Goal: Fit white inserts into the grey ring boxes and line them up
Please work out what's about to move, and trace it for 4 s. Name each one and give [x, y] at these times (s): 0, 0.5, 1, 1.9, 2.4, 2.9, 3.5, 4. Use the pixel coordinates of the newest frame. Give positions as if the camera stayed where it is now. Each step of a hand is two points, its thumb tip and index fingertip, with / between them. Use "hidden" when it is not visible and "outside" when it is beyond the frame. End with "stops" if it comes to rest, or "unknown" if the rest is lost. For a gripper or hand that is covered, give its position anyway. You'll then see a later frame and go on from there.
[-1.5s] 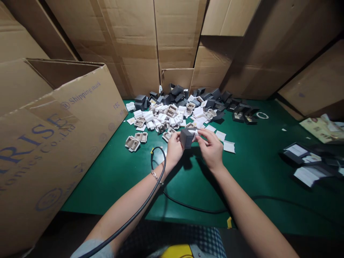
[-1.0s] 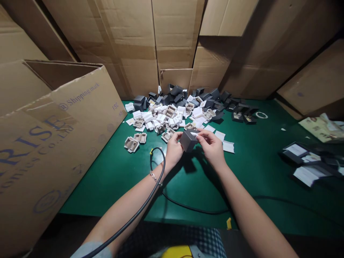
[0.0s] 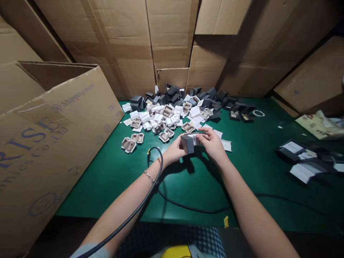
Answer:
grey ring box: [188, 144] [195, 155] [193, 155] [193, 154] [192, 150] [187, 151] [186, 151] [181, 137]
white hinge liner card: [195, 140] [195, 149] [192, 150] [191, 149] [191, 145] [188, 146] [186, 148] [181, 136]
left hand: [193, 152]/[191, 136] [194, 151]/[197, 144] [193, 144]/[193, 141] [193, 144]/[193, 139] [191, 138]/[189, 138] [190, 137]/[186, 139] [191, 140]/[187, 139] [183, 134]/[179, 131]
right hand: [196, 134]/[198, 130] [191, 142]/[192, 137] [191, 140]/[190, 138] [191, 139]/[192, 141] [192, 135]/[192, 132] [191, 137]/[190, 137] [190, 137]/[187, 137] [180, 147]/[184, 134]

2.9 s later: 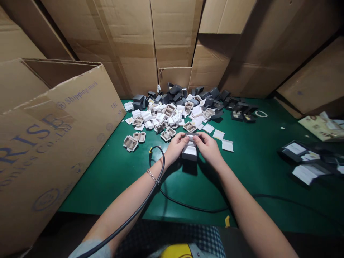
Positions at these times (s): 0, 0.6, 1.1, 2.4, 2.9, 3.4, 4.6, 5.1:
grey ring box: [189, 150] [188, 151] [183, 136] [192, 149] [183, 143] [183, 139] [187, 142] [188, 142]
white hinge liner card: [190, 145] [188, 147] [183, 135] hidden hidden hidden hidden hidden
white lid insert: hidden hidden hidden hidden hidden hidden [201, 121] [208, 124]
left hand: [192, 136]/[188, 138] [194, 139]/[189, 139] [186, 133]/[181, 130] [193, 144]/[193, 148] [188, 136]/[187, 139] [184, 136]/[185, 135] [188, 140]/[189, 135] [188, 140]/[189, 135]
right hand: [193, 137]/[192, 137] [193, 136]/[189, 136] [182, 146]/[186, 133] [197, 141]/[189, 131] [205, 137]/[203, 130] [217, 136]/[220, 133] [204, 122]/[207, 118] [213, 128]/[213, 122]

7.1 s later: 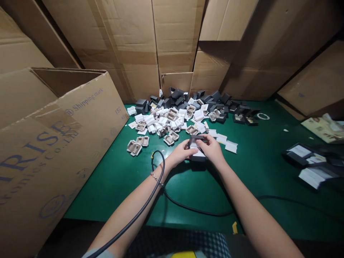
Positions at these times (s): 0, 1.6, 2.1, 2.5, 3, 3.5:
grey ring box: [198, 150] [309, 173] stops
grey ring box: [221, 118] [221, 118] [220, 114] [222, 114] [230, 117] [192, 134]
left hand: [199, 151]/[199, 143] [192, 144]/[196, 146] [189, 147]/[194, 148] [190, 144]/[194, 145] [191, 144]/[195, 144] [190, 137]/[183, 131]
right hand: [197, 140]/[197, 138] [280, 146]/[283, 139] [215, 121]/[222, 113] [218, 120]/[223, 112] [229, 124]/[232, 114] [200, 143]/[201, 133]

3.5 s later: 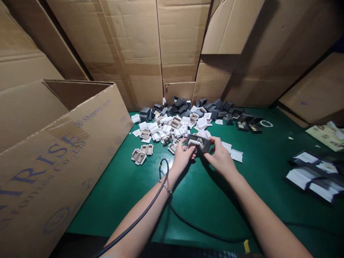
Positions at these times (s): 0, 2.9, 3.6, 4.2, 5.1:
grey ring box: [198, 143] [198, 152] stops
white hinge liner card: [226, 147] [201, 150] [199, 153] [198, 153] hidden
left hand: [195, 145]/[188, 139] [190, 142]/[194, 137] [199, 157]/[200, 145] [200, 157]/[200, 149] [197, 161]/[201, 150]
right hand: [206, 152]/[206, 142] [203, 153]/[199, 154] [204, 156]/[202, 158] [202, 157]/[200, 158] [199, 154]/[197, 147]

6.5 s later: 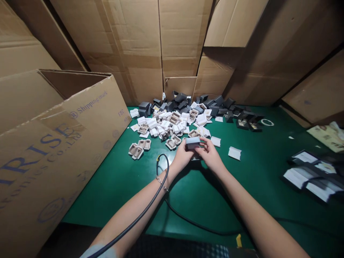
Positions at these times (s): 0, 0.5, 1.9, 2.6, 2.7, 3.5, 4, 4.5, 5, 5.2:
grey ring box: [193, 147] [191, 142] [204, 159] [202, 157] [201, 156] [198, 159] [199, 165] stops
white ring cushion insert: hidden hidden [199, 133] [203, 131] [212, 130] [209, 138] [201, 150] [197, 148] [196, 143] [196, 144]
left hand: [195, 151]/[196, 142] [192, 143]/[190, 138] [202, 162]/[204, 156] [203, 159]/[204, 151] [201, 156]/[202, 149] [204, 155]/[196, 142] [205, 161]/[195, 137] [203, 157]/[194, 140] [197, 151]/[194, 139] [196, 152]/[195, 139]
right hand: [195, 147]/[197, 140] [189, 154]/[195, 138] [200, 142]/[196, 141] [205, 137]/[203, 138] [213, 133]/[211, 133] [216, 135]/[213, 133] [207, 144]/[203, 145] [206, 141]/[203, 142] [194, 151]/[199, 135] [195, 152]/[198, 136]

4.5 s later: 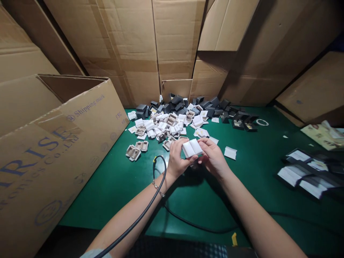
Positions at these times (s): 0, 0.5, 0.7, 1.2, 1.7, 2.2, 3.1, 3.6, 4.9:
grey ring box: [195, 164] [195, 164] [195, 164] [190, 154] [192, 159] [190, 162] [186, 142] [190, 142] [191, 142]
white ring cushion insert: [192, 148] [192, 144] [192, 144] [206, 139] [190, 151] [192, 151] [196, 145] [194, 146] [194, 147]
left hand: [198, 157]/[189, 141] [192, 151]/[189, 140] [192, 152]/[191, 139] [183, 148]/[184, 144] [193, 153]/[192, 146] [195, 155]/[196, 152] [182, 141]/[183, 138] [188, 144]/[189, 140] [189, 144]/[188, 139]
right hand: [200, 142]/[198, 142] [189, 152]/[194, 135] [190, 152]/[193, 137] [203, 144]/[217, 131] [189, 157]/[195, 148] [191, 158]/[198, 147] [195, 151]/[198, 140] [193, 146]/[192, 143] [191, 148]/[190, 143]

